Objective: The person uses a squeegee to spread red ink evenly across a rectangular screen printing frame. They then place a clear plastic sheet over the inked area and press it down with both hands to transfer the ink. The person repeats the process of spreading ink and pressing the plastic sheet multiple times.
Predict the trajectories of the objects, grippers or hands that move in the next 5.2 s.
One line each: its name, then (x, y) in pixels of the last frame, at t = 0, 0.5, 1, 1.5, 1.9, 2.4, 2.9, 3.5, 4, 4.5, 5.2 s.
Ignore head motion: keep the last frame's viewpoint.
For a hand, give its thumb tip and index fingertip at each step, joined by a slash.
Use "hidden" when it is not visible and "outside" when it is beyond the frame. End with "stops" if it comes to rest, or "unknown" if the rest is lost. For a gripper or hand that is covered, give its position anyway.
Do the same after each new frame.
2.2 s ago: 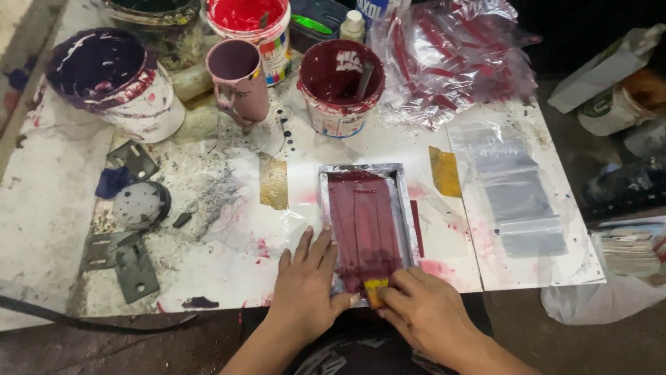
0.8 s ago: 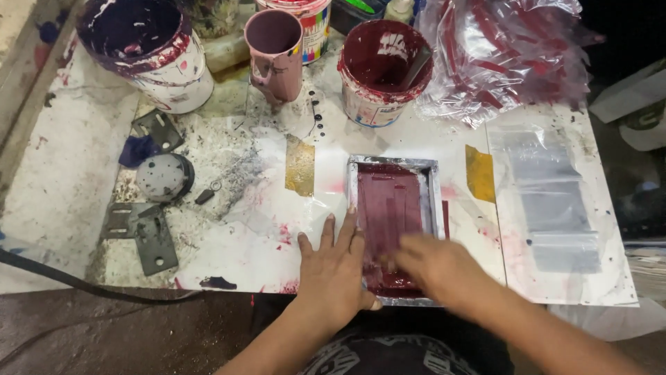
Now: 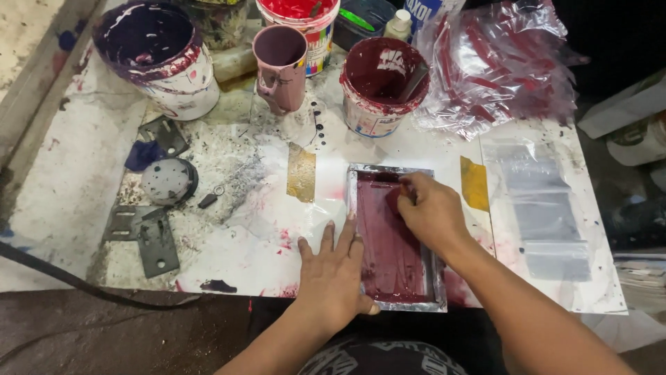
small yellow squeegee: (401, 197) (401, 193) (400, 185) (390, 210) (397, 202) (394, 202) (405, 292) (406, 189) (396, 195) stops
right hand: (404, 197)/(402, 182) (403, 195)/(405, 185) (407, 186)/(405, 177) (396, 208)/(387, 201) (402, 206)/(397, 198) (399, 205)/(390, 199) (404, 290)/(412, 296) (415, 184)/(409, 191) (398, 196)/(401, 185) (400, 195)/(404, 187) (394, 192)/(400, 192)

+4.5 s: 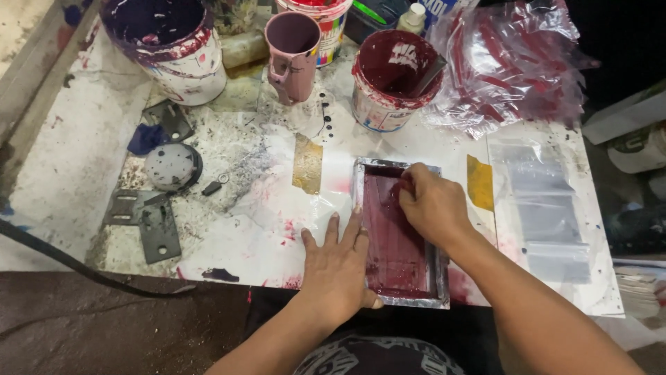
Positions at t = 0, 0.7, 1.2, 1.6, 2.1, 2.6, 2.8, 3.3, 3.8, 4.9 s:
small yellow squeegee: (403, 189) (398, 191) (402, 182) (392, 286) (396, 186) (391, 281) (404, 279) (397, 173) (407, 292) (413, 180)
right hand: (408, 191)/(412, 183) (402, 187)/(408, 188) (408, 183)/(407, 178) (400, 295)/(396, 285) (398, 183)/(395, 177) (406, 289)/(411, 294) (402, 279)/(402, 278) (398, 175)/(402, 172) (403, 290)/(415, 299) (413, 177)/(415, 166)

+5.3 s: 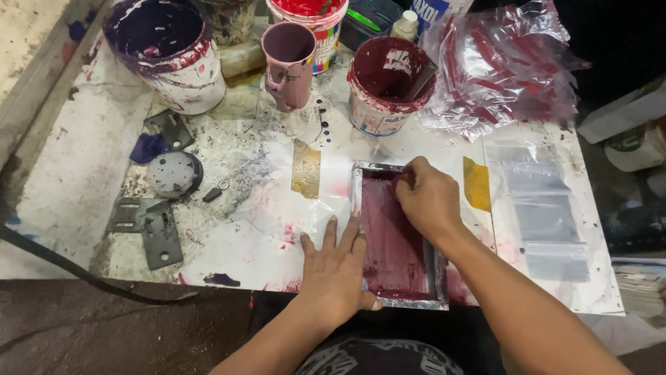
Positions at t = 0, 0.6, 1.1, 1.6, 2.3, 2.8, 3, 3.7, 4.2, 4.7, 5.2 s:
metal screen printing frame with red ink: (398, 234) (397, 234) (396, 232) (398, 232) (397, 234) (399, 234) (396, 232) (395, 234) (396, 236) (398, 235) (333, 213)
small yellow squeegee: (403, 183) (390, 189) (406, 275) (405, 191) (419, 280) (393, 179) (395, 254) (363, 290) stops
left hand: (379, 307)/(361, 237) (380, 307)/(361, 234) (379, 306)/(361, 233) (379, 306)/(361, 237) (378, 308)/(361, 238) (380, 306)/(360, 236) (378, 306)/(360, 237) (377, 262)/(358, 227) (366, 238)/(345, 239) (356, 239)/(347, 251) (292, 222)/(283, 234)
right hand: (406, 183)/(407, 175) (399, 194)/(389, 187) (407, 267)/(405, 269) (412, 197)/(403, 187) (418, 270)/(414, 261) (398, 181)/(397, 179) (407, 265)/(391, 245) (432, 307)/(436, 284) (487, 272)/(488, 258) stops

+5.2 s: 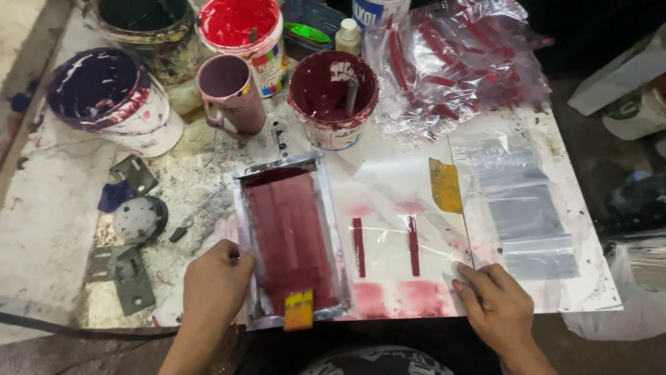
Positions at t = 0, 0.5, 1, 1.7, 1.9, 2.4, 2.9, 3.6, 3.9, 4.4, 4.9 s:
metal screen printing frame with red ink: (291, 237) (297, 257) (309, 257) stops
left hand: (248, 253)/(243, 266) (254, 268)/(245, 279) (267, 268)/(256, 282) (266, 268)/(253, 283) (266, 268)/(255, 281) stops

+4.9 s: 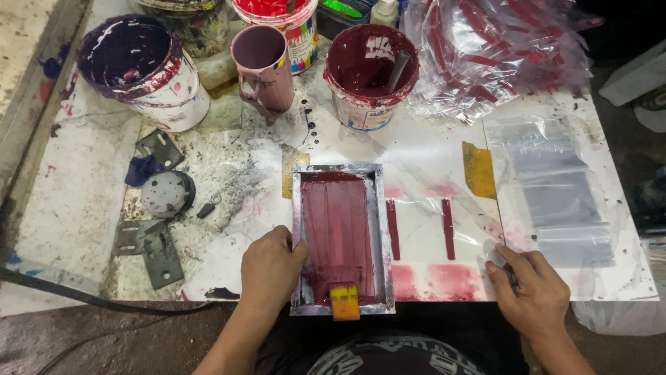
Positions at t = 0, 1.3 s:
left hand: (299, 246)/(287, 256) (331, 310)/(299, 239)
right hand: (491, 261)/(499, 247) (339, 292)/(353, 299)

